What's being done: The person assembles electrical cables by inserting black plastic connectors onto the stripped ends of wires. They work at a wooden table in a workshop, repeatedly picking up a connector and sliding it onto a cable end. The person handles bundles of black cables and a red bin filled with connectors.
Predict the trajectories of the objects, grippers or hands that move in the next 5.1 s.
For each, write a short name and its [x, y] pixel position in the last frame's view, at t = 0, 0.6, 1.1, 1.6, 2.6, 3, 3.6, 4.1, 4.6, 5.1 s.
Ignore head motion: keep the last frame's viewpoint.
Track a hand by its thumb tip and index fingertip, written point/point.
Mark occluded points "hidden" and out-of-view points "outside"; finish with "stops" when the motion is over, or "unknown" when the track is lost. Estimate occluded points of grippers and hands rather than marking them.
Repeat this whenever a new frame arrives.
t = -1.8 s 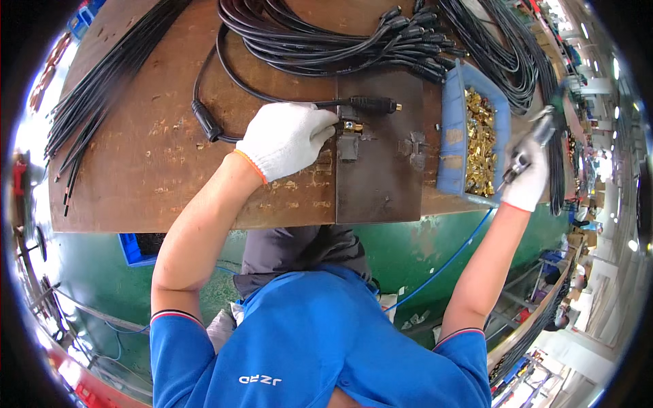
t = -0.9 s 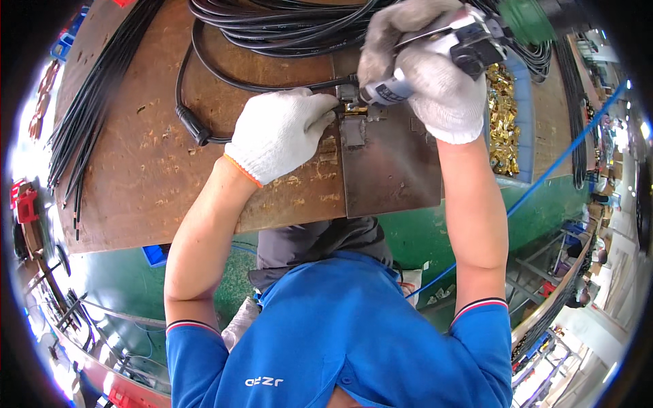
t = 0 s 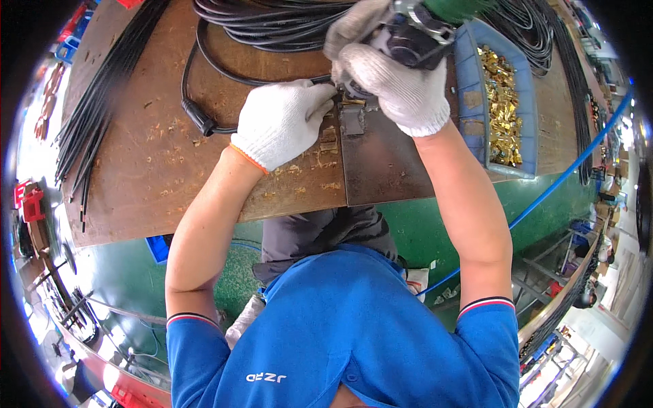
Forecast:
silver and green pneumatic screwdriver: [408, 39] [543, 77] [529, 74] [520, 104] stops
black cable with brass plug: [334, 97] [333, 108] [342, 113] [353, 119] [344, 119] [335, 133] [341, 137] [354, 112] [334, 53] [353, 24]
black plastic connector sleeve: [198, 116] [198, 116] [198, 116] [198, 116] [286, 127] [294, 137] [330, 138] [361, 112] [342, 51] hidden
left hand: [325, 105]/[331, 93] [326, 118]/[336, 97] [334, 124]/[337, 104] [334, 135]/[348, 115] [284, 153]/[290, 106] [295, 156]/[291, 116] [324, 162]/[326, 121] [337, 132]/[343, 96] outside/[338, 11] outside/[374, 24]
right hand: [336, 58]/[350, 34] [544, 47]/[541, 51] [511, 57]/[526, 53] [380, 111]/[366, 111] [388, 135]/[389, 116] [383, 151]/[385, 132] [380, 149]/[377, 131] [378, 117]/[371, 103] [372, 33]/[343, 42] outside/[356, 8]

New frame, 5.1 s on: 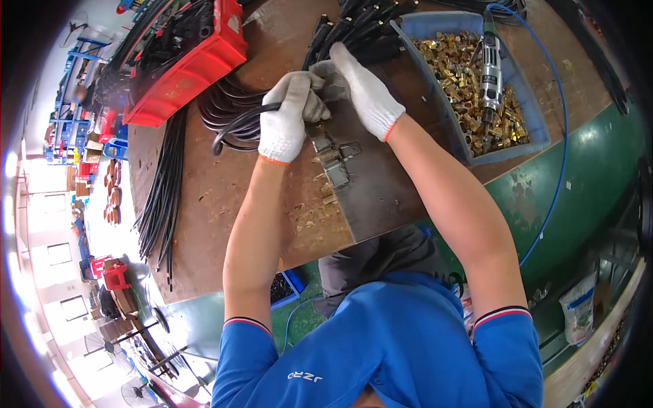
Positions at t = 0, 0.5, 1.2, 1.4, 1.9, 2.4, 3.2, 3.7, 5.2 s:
black cable with brass plug: [306, 97] [309, 106] [295, 134] [300, 172] [305, 213] [312, 198] hidden hidden hidden
black plastic connector sleeve: hidden hidden [299, 135] [291, 177] [294, 217] [292, 204] hidden hidden hidden
left hand: [300, 74]/[321, 87] [327, 95]/[336, 90] [277, 117]/[290, 112] [243, 168]/[281, 151] [262, 179]/[315, 147] [241, 189]/[305, 140] [204, 142]/[190, 136] [272, 227]/[256, 219] [181, 191]/[184, 187]
right hand: [329, 53]/[307, 78] [310, 85]/[303, 98] [333, 81]/[335, 90] [323, 176]/[316, 151] [294, 230]/[279, 205] [306, 217]/[286, 196] [294, 136]/[265, 94] [287, 134]/[269, 99] [273, 81]/[281, 69]

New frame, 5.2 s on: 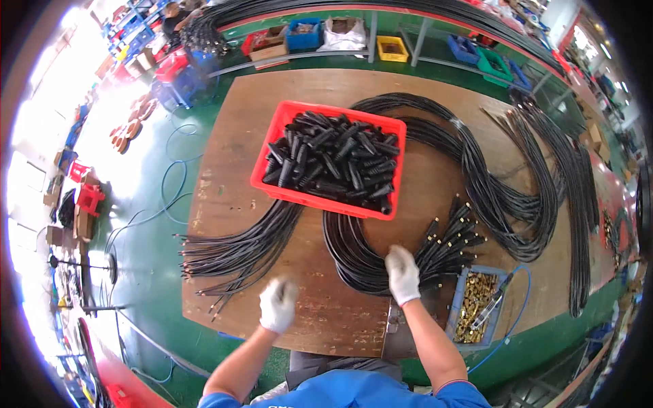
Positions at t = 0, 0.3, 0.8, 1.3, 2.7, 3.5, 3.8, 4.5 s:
bundle of black cables with fitted plugs: [383, 273] [383, 273] [383, 273] [383, 273] [396, 271] [393, 254] [398, 255] [427, 218]
red bin of black connectors: [332, 158] [332, 158] [322, 162] [225, 158] stops
left hand: [291, 287]/[291, 281] [254, 153]/[255, 155] [259, 150]/[269, 166] [179, 188]/[194, 186] [371, 293]/[390, 262] [385, 271]/[389, 255] [381, 274]/[385, 257] [419, 246]/[423, 218]
right hand: [390, 258]/[396, 247] [421, 179]/[412, 183] [405, 157]/[396, 161] [263, 107]/[278, 118] [411, 278]/[404, 273] [434, 255]/[415, 256] [443, 249]/[415, 251] [480, 194]/[466, 179]

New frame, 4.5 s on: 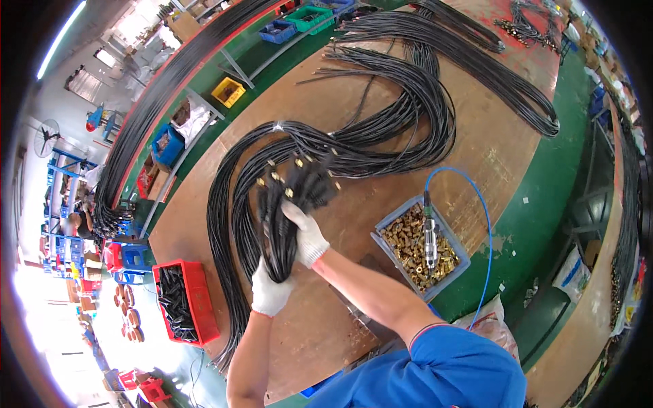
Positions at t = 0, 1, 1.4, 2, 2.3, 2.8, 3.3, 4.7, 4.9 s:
bundle of black cables with fitted plugs: [279, 250] [308, 221] stops
red bin of black connectors: [184, 303] [184, 303] [184, 303] [184, 303] [184, 303] [184, 309] [197, 312] [218, 329] [218, 329]
bundle of black cables with stripped ends: [227, 270] [227, 270] [226, 333] [239, 338] [272, 343] [288, 336] [290, 340] [286, 327] [283, 330]
left hand: [291, 272]/[278, 251] [303, 336]/[291, 329] [261, 358]/[250, 361] [252, 344]/[250, 348] [326, 348]/[301, 346] [336, 341]/[311, 341] [334, 341]/[310, 340] [346, 341]/[315, 345] [353, 341]/[318, 343]
right hand: [285, 203]/[272, 200] [372, 204]/[370, 199] [355, 279]/[354, 277] [357, 327]/[357, 321] [264, 336]/[261, 329] [211, 336]/[205, 324] [221, 326]/[219, 316] [331, 310]/[327, 308] [280, 328]/[273, 317]

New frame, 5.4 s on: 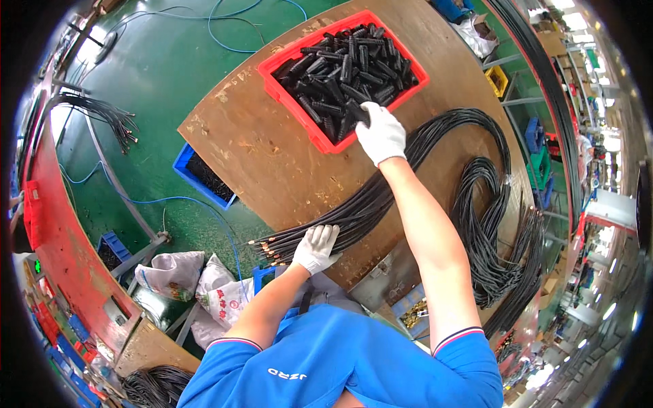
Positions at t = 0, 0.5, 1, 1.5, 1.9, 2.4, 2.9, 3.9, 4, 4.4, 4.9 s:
bundle of black cables with stripped ends: [372, 202] [372, 202] [372, 202] [372, 202] [372, 202] [372, 202] [372, 202] [372, 201] [369, 202] [376, 215] [376, 215]
handful of black plastic connectors: [357, 110] [346, 91] [349, 86] [351, 82] [357, 80] [343, 128] [388, 163] [391, 258] [389, 258] [376, 273] [372, 264]
left hand: [339, 255]/[336, 226] [338, 258]/[337, 230] [339, 258]/[337, 230] [338, 258]/[338, 229] [338, 258]/[337, 230] [338, 257]/[337, 229] [337, 256]/[336, 227] [319, 239]/[312, 220] [319, 240]/[312, 219] [372, 261]/[375, 247] [372, 247]/[378, 236]
right hand: [362, 123]/[366, 106] [328, 96]/[362, 75] [343, 98]/[361, 80] [343, 97]/[362, 78] [343, 93]/[352, 83] [348, 132]/[338, 120] [374, 177]/[382, 156] [383, 264]/[389, 250] [381, 262]/[387, 249] [376, 280]/[370, 268] [371, 268]/[366, 257]

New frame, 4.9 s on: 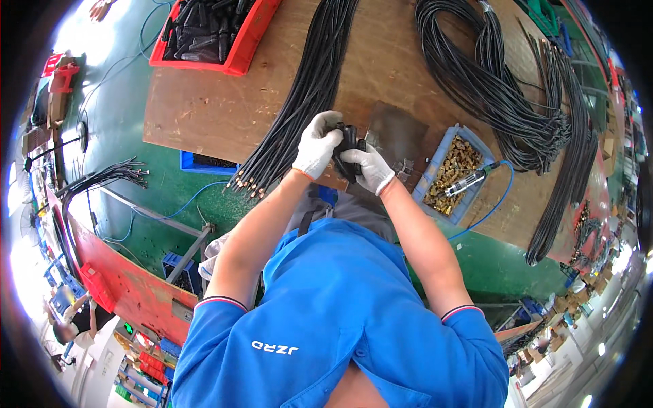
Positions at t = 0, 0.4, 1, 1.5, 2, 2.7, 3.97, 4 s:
handful of black plastic connectors: [347, 150] [354, 165] [368, 155] [364, 149] [363, 147] [368, 148] [374, 162] [374, 163]
left hand: [336, 131]/[340, 118] [343, 146]/[359, 139] [360, 146]/[360, 132] [354, 137]/[351, 134] [352, 134]/[352, 134] [335, 124]/[335, 122] [325, 146]/[311, 139] [325, 150]/[313, 141]
right hand: [343, 154]/[336, 145] [343, 158]/[337, 152] [354, 150]/[355, 155] [365, 138]/[364, 128] [355, 147]/[354, 141] [362, 142]/[359, 138] [369, 155]/[365, 154] [369, 156]/[365, 154]

